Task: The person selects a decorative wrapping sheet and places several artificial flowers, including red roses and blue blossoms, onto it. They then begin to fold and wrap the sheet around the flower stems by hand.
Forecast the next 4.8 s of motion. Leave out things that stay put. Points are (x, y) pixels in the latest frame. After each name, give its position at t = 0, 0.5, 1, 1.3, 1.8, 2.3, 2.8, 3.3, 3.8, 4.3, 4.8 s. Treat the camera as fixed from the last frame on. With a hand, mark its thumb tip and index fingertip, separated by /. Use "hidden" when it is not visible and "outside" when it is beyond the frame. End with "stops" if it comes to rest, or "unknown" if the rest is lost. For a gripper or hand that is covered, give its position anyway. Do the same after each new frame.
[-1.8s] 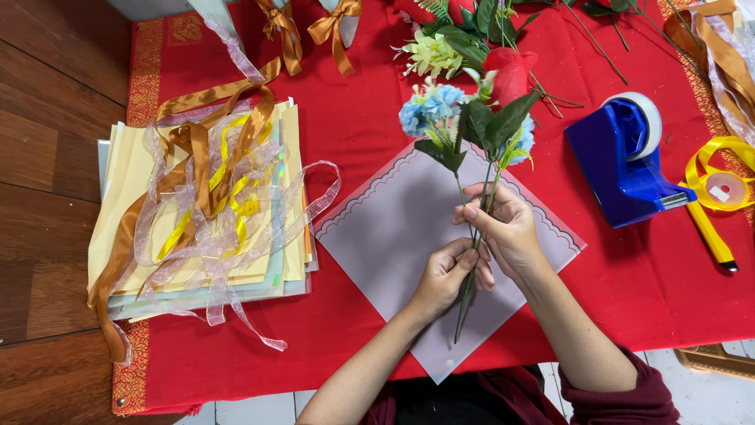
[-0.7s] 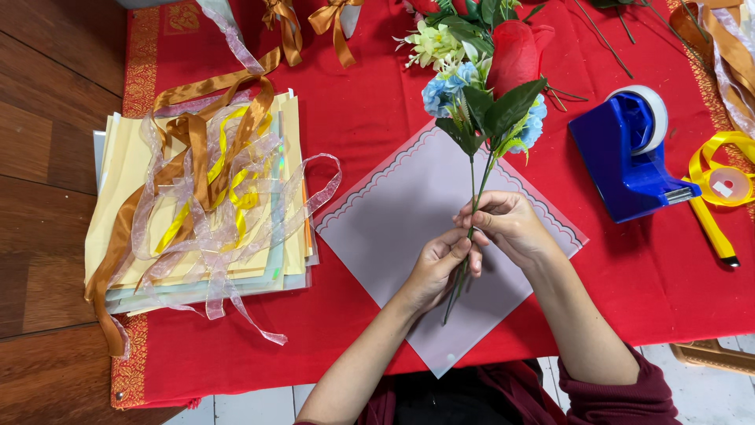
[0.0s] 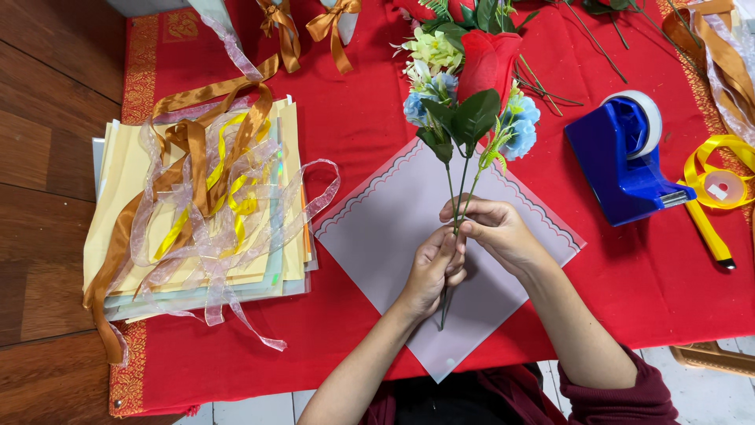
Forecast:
bunch of artificial red rose and blue blossoms: (470, 132) (474, 133) (491, 130) (485, 129) (518, 147) (507, 143) (509, 150) (508, 148) (455, 129) (460, 132) (464, 133)
left hand: (453, 231)/(463, 247) (455, 231)/(474, 241) (458, 234)/(469, 253) (456, 234)/(466, 252) (474, 244)/(485, 260) (465, 242)/(478, 257) (472, 246)/(485, 260) (471, 246)/(481, 266) (442, 230)/(448, 250) stops
right hand: (459, 226)/(447, 216) (461, 219)/(459, 218) (461, 220)/(461, 218) (498, 195)/(490, 180) (510, 191)/(532, 178) (510, 189)/(512, 177) (493, 205)/(489, 185) (493, 210)/(482, 188) (666, 183)/(658, 175) (666, 177)/(677, 179) (677, 219)/(677, 215)

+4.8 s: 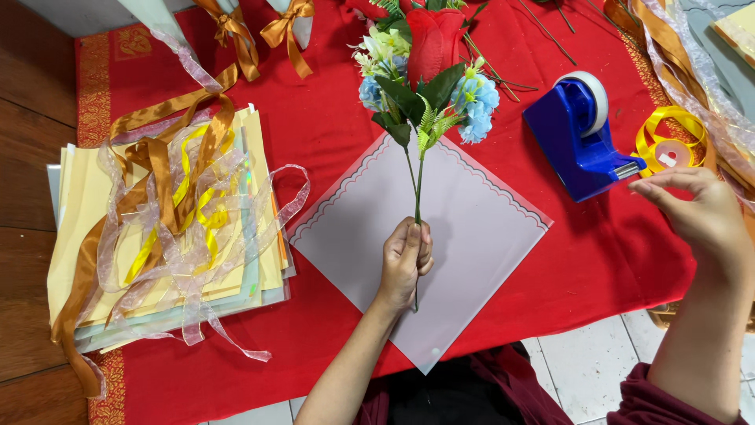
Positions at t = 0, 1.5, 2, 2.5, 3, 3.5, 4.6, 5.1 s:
bunch of artificial red rose and blue blossoms: (425, 123) (374, 141) (372, 147) (446, 166) (447, 162) (388, 138) (368, 142) (402, 180)
left hand: (415, 225)/(425, 244) (425, 227)/(438, 243) (428, 232)/(437, 255) (443, 254)/(443, 273) (438, 253)/(436, 273) (407, 231)/(406, 253) (400, 225)/(409, 250) (436, 267)/(447, 256)
right hand: (635, 187)/(635, 183) (421, 217)/(438, 184) (430, 242)/(418, 181) (447, 254)/(433, 202) (439, 244)/(437, 212) (411, 226)/(410, 218) (405, 211)/(388, 200) (413, 223)/(408, 220)

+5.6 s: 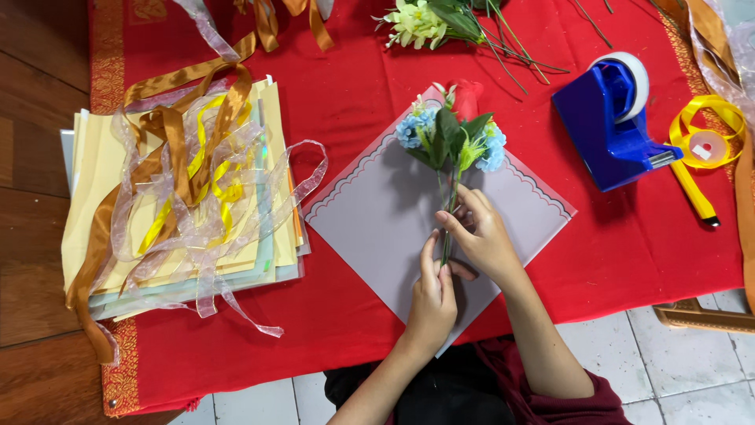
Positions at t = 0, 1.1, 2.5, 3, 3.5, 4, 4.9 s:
bunch of artificial red rose and blue blossoms: (453, 153) (432, 152) stops
lilac wrapping sheet with scalloped border: (439, 220) (442, 222) (439, 195) stops
left hand: (443, 269)/(434, 234) (409, 271)/(415, 249) (442, 282)/(444, 257) (453, 284)/(443, 258) (453, 282)/(441, 256) (450, 278)/(443, 257) (452, 318)/(444, 296)
right hand: (441, 215)/(449, 182) (473, 261)/(474, 231) (479, 289)/(449, 264) (487, 282)/(447, 264) (506, 265)/(491, 252) (489, 277)/(482, 270) (463, 313)/(469, 308)

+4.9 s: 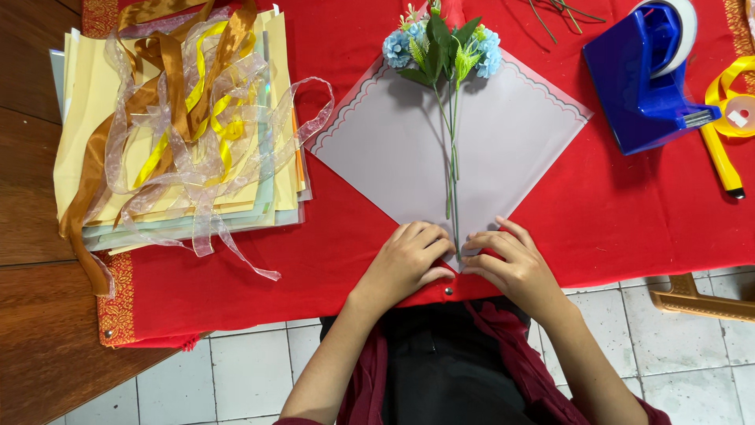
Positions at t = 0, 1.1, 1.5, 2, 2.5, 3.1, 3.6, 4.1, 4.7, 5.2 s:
left hand: (451, 274)/(445, 252) (453, 268)/(441, 260) (453, 260)/(445, 252) (449, 261)/(443, 254) (449, 254)/(444, 250) (436, 235)/(434, 222) (449, 207)/(439, 207) (439, 197)/(427, 201) (436, 199)/(417, 199) (431, 201)/(413, 198)
right hand: (463, 269)/(470, 264) (750, 103)/(735, 105) (699, 101)/(705, 98) (700, 144)/(708, 148) (689, 144)/(686, 140) (555, 207)/(568, 180) (464, 207)/(458, 168) (458, 202)/(461, 167) (460, 200)/(475, 161) (484, 207)/(494, 172)

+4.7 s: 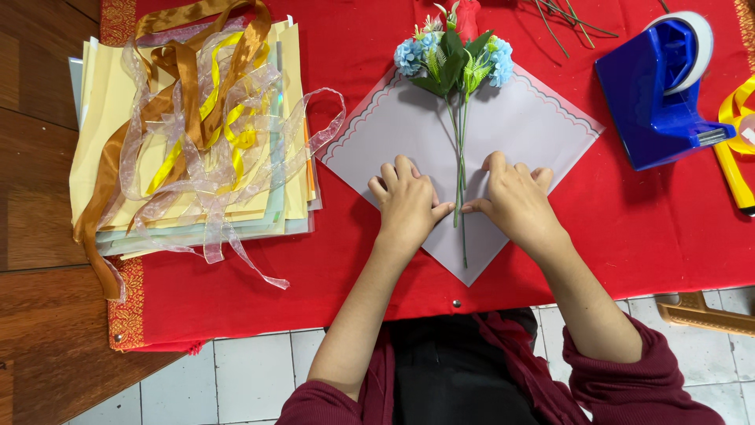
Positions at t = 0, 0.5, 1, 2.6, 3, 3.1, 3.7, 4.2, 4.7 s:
left hand: (448, 209)/(429, 208) (443, 210)/(425, 208) (443, 271)/(443, 256) (445, 296)/(471, 264) stops
right hand: (472, 210)/(488, 172) (495, 217)/(506, 183) (478, 283)/(481, 265) (697, 202)/(701, 179) (740, 120)/(732, 116) (708, 117)/(712, 112) (724, 141)/(725, 145) (705, 149)/(714, 152) (703, 169)/(690, 177)

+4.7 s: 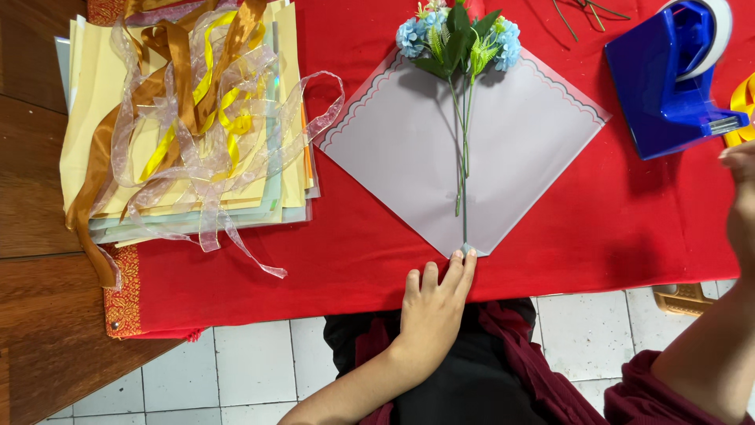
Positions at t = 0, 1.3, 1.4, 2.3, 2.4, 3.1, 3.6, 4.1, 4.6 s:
left hand: (448, 287)/(469, 251) (448, 287)/(471, 251) (448, 286)/(472, 251) (450, 289)/(477, 259) (448, 291)/(477, 259) (511, 259)/(496, 244) (469, 238)/(495, 223) (489, 242)/(488, 202) (486, 242)/(485, 200)
right hand: (713, 158)/(699, 165) (469, 241)/(479, 209) (468, 242)/(478, 205) (475, 247)/(477, 210) (473, 251)/(468, 231) (633, 169)/(630, 128) (623, 184)/(609, 162) (526, 212)/(523, 186) (499, 199)/(535, 159)

